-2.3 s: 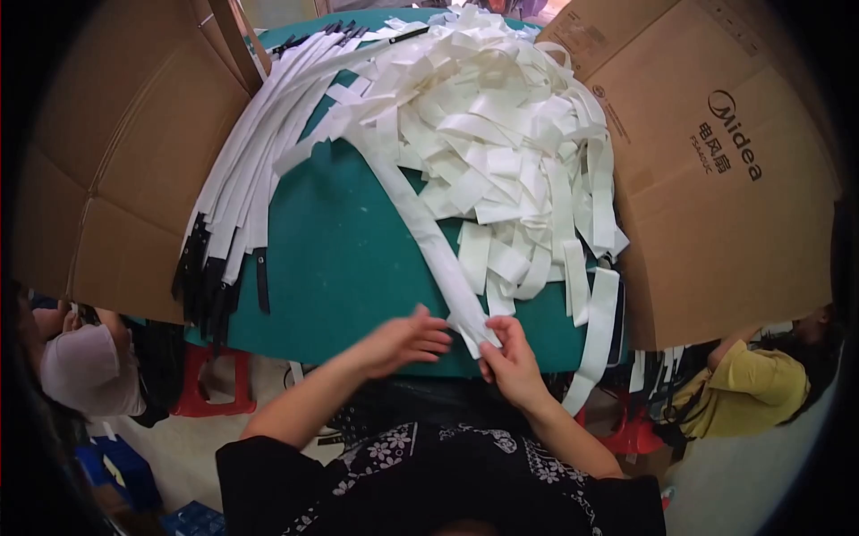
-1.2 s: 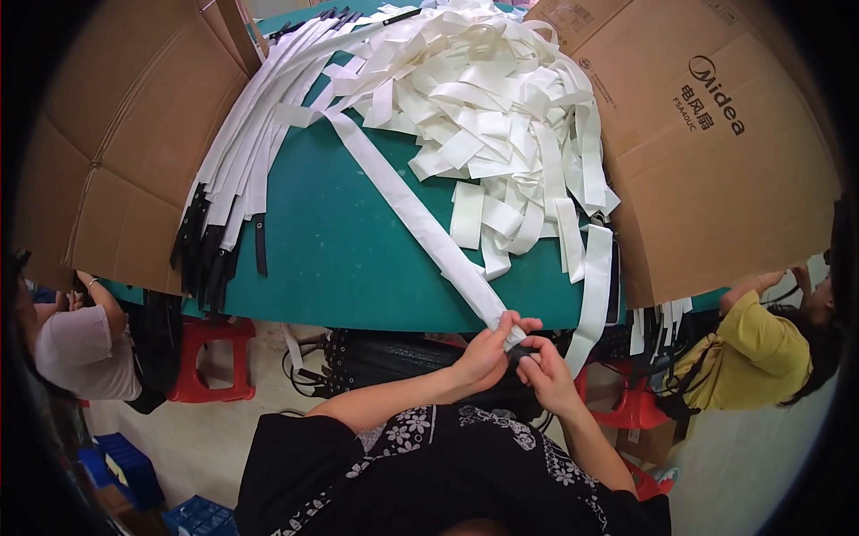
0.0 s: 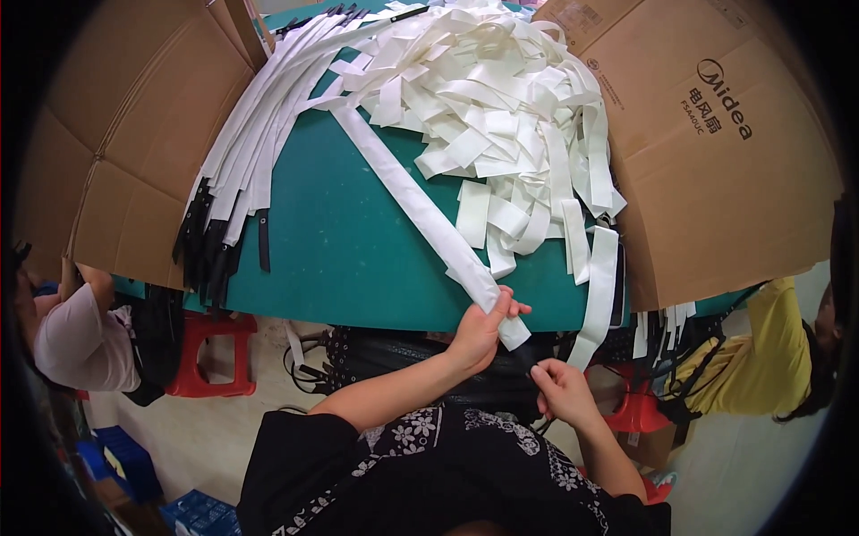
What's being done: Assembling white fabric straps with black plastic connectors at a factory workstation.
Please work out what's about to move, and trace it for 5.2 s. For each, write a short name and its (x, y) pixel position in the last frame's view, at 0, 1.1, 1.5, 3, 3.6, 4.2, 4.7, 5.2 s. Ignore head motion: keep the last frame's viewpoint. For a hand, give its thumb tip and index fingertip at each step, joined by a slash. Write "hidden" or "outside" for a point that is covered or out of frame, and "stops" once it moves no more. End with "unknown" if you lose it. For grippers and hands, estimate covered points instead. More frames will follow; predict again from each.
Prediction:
white fabric sleeve: (423, 214) (414, 220) (408, 231) (412, 235) (390, 263) (209, 89) (236, 104) hidden
black strap with eyelets: (526, 359) (508, 343) (516, 360) (515, 388) (395, 258) (209, 89) (192, 207) hidden
left hand: (504, 291)/(512, 297) (485, 327)/(484, 340) (503, 348)/(503, 358) (502, 371)/(502, 380) (436, 408)/(441, 416) (184, 168)/(188, 166) (279, 200)/(279, 189) (509, 327)/(509, 321)
right hand: (535, 370)/(534, 384) (507, 354)/(507, 331) (516, 369)/(518, 339) (515, 381)/(511, 390) (372, 165)/(352, 180) outside (532, 187)/(536, 182) (591, 314)/(604, 319)

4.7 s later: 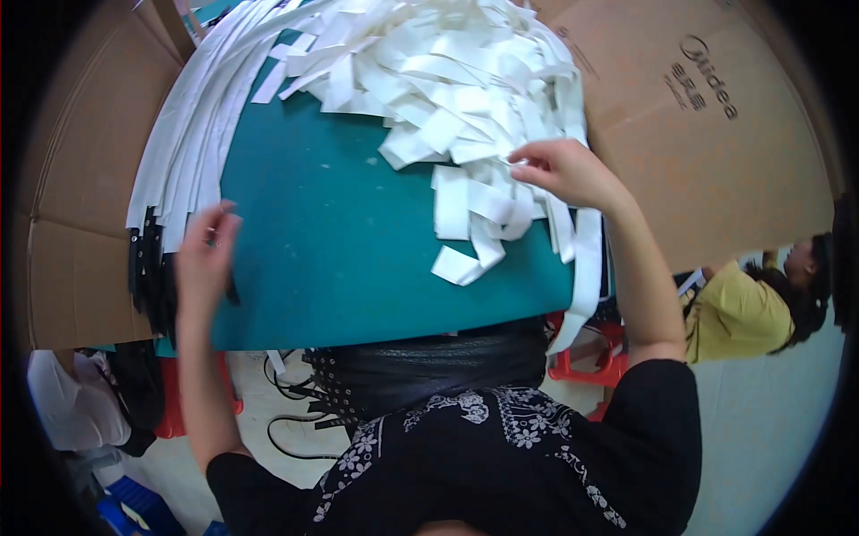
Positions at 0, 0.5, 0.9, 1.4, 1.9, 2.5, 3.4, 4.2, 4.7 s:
white fabric sleeve: (588, 261) (582, 261) (527, 260) (350, 78) (395, 135) (428, 189) (411, 173) (408, 150) (413, 159)
black strap with eyelets: hidden hidden hidden hidden hidden hidden (290, 405) (366, 276) (413, 324)
left hand: (231, 222)/(228, 208) (506, 321)/(504, 314) (518, 286)/(513, 280) (190, 245)/(192, 251) (370, 184)/(373, 176) (355, 364)/(342, 365) (240, 378)/(229, 350) (332, 246)/(351, 254) (402, 334)/(401, 342)
right hand: (520, 173)/(521, 165) (579, 290)/(591, 292) (539, 214)/(544, 225) (511, 6)/outside (409, 215)/(439, 223) (466, 275)/(459, 277) (452, 272)/(448, 278) (427, 307)/(412, 286) (445, 262)/(425, 272)

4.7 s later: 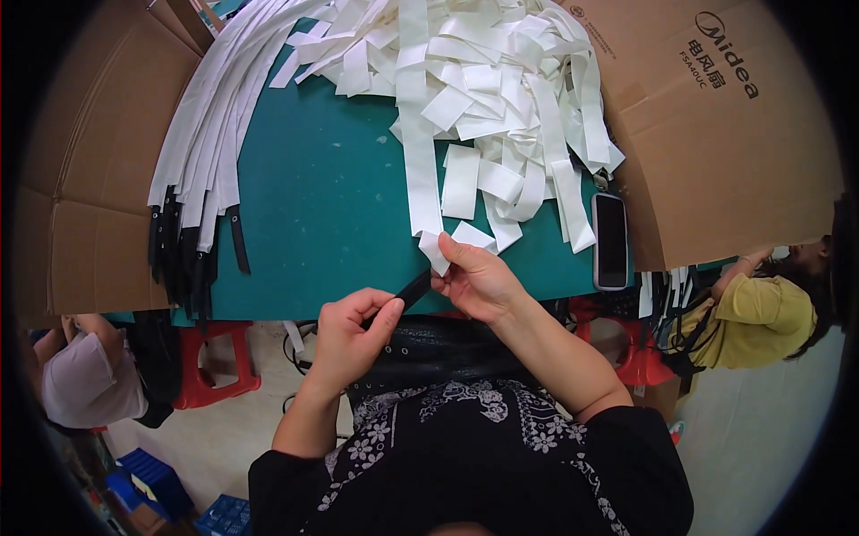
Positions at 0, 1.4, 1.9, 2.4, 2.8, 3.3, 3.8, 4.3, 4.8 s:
white fabric sleeve: (417, 134) (422, 132) (435, 151) (442, 180) (442, 191) (436, 199) (442, 208) (442, 228) (439, 219)
black strap with eyelets: (409, 293) (456, 316) (471, 331) (471, 354) (484, 373) (501, 367) (509, 359) (515, 369) (526, 387)
left hand: (397, 303)/(397, 312) (452, 320)/(453, 331) (468, 353)/(472, 358) (482, 376)/(493, 382) (477, 348)/(489, 349) (509, 375)/(516, 372) (514, 367)/(525, 359) (524, 381)/(530, 391) (526, 382)/(536, 382)
right hand: (448, 235)/(429, 245) (437, 276)/(446, 276) (455, 286)/(467, 295) (454, 318)/(463, 320) (466, 336)/(471, 334) (474, 332)/(480, 328) (489, 350)/(494, 337) (498, 352)/(511, 338) (506, 369)/(512, 352)

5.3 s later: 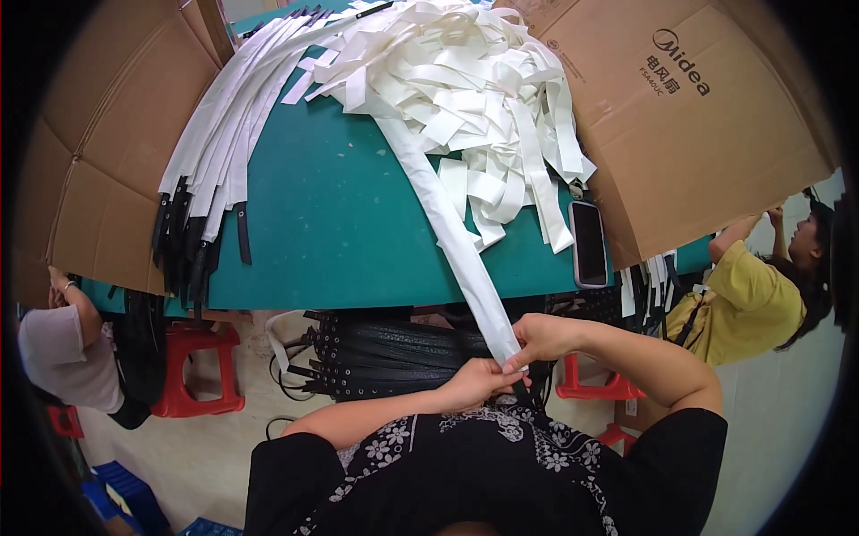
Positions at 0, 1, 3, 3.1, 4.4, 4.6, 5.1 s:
white fabric sleeve: (440, 214) (434, 214) (405, 200) (405, 200) (404, 196) (419, 216) (385, 236)
black strap with eyelets: (521, 389) (512, 380) (538, 373) (539, 368) (536, 377) (538, 385) (390, 236)
left hand: (521, 381)/(526, 383) (530, 393)/(538, 395) (514, 286)/(519, 293) (499, 273)/(506, 279) (510, 291)/(519, 302) (525, 315)/(536, 323) (495, 383)/(509, 374)
right hand: (509, 374)/(510, 361) (496, 355)/(495, 344) (550, 385)/(545, 396) (549, 387)/(542, 396) (541, 389)/(540, 397) (537, 382)/(533, 387) (348, 172)/(340, 186)

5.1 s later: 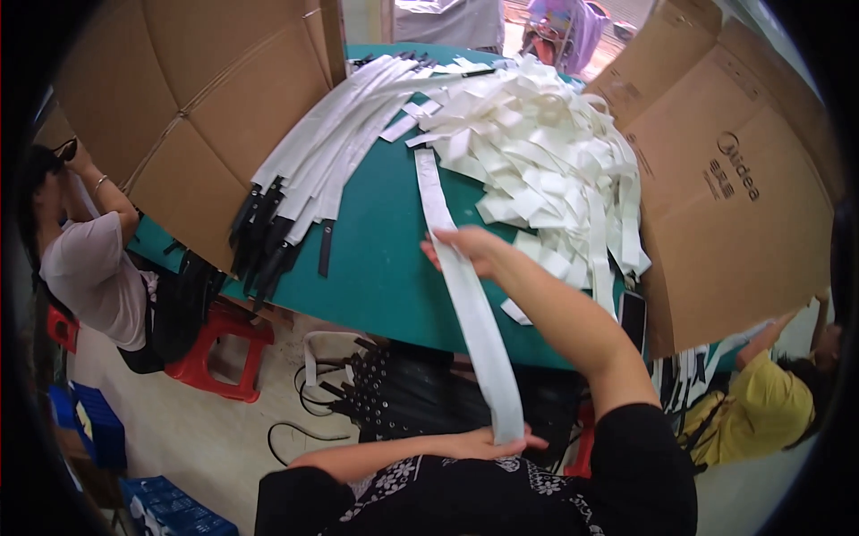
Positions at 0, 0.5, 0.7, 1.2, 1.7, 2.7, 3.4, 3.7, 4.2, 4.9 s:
white fabric sleeve: (467, 295) (301, 114) (306, 110) (316, 126) hidden hidden hidden hidden hidden hidden
black strap with eyelets: (467, 295) (247, 258) (241, 200) (249, 208) hidden hidden hidden hidden hidden hidden
white fabric sleeve: (518, 311) (518, 311) (518, 311) (518, 311) (542, 310) (575, 280) (516, 255) (490, 257) (474, 282) (522, 197)
left hand: (522, 442)/(536, 437) (256, 200)/(268, 220) (262, 156)/(260, 171) (407, 234)/(404, 224) (521, 325)/(520, 316) (542, 140)/(545, 144) (424, 77)/(406, 84) (478, 236)/(448, 275) (439, 190)/(406, 205) (470, 42)/(472, 42)
right hand: (435, 227)/(424, 238) outside/(404, 7) (399, 44)/(406, 49) (563, 243)/(566, 247) (545, 325)/(553, 320) (588, 434)/(585, 437) (568, 368)/(566, 369) (560, 361)/(562, 356) (550, 387)/(552, 384) (541, 360)/(549, 367)

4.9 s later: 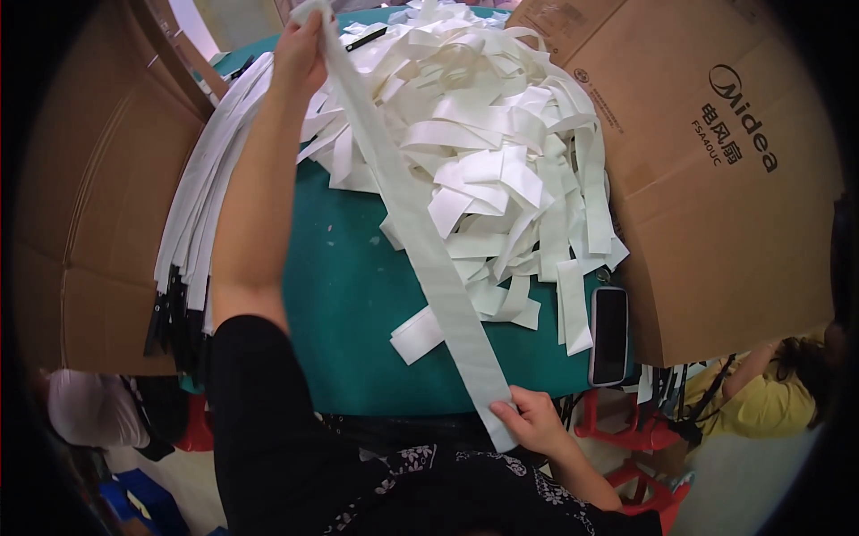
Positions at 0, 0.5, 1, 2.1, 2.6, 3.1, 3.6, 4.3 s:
white fabric sleeve: (416, 234) (448, 236) (465, 258) (470, 291) (463, 289) (462, 284) (459, 287) (458, 332)
black strap with eyelets: hidden hidden hidden (399, 426) (350, 392) (406, 408) (395, 407) (382, 439)
left hand: (317, 20)/(323, 18) (360, 135)/(369, 132) (326, 407)/(326, 428) (386, 451)/(398, 448) (384, 415)/(382, 404) (382, 427)/(394, 446) (380, 427)/(389, 445) (405, 466)/(398, 433)
right hand: (492, 410)/(505, 410) (492, 321)/(486, 327) (498, 312)/(487, 311) (435, 353)/(432, 363) (419, 373)/(416, 360) (413, 344)/(423, 352) (409, 355)/(417, 352) (387, 437)/(388, 399)

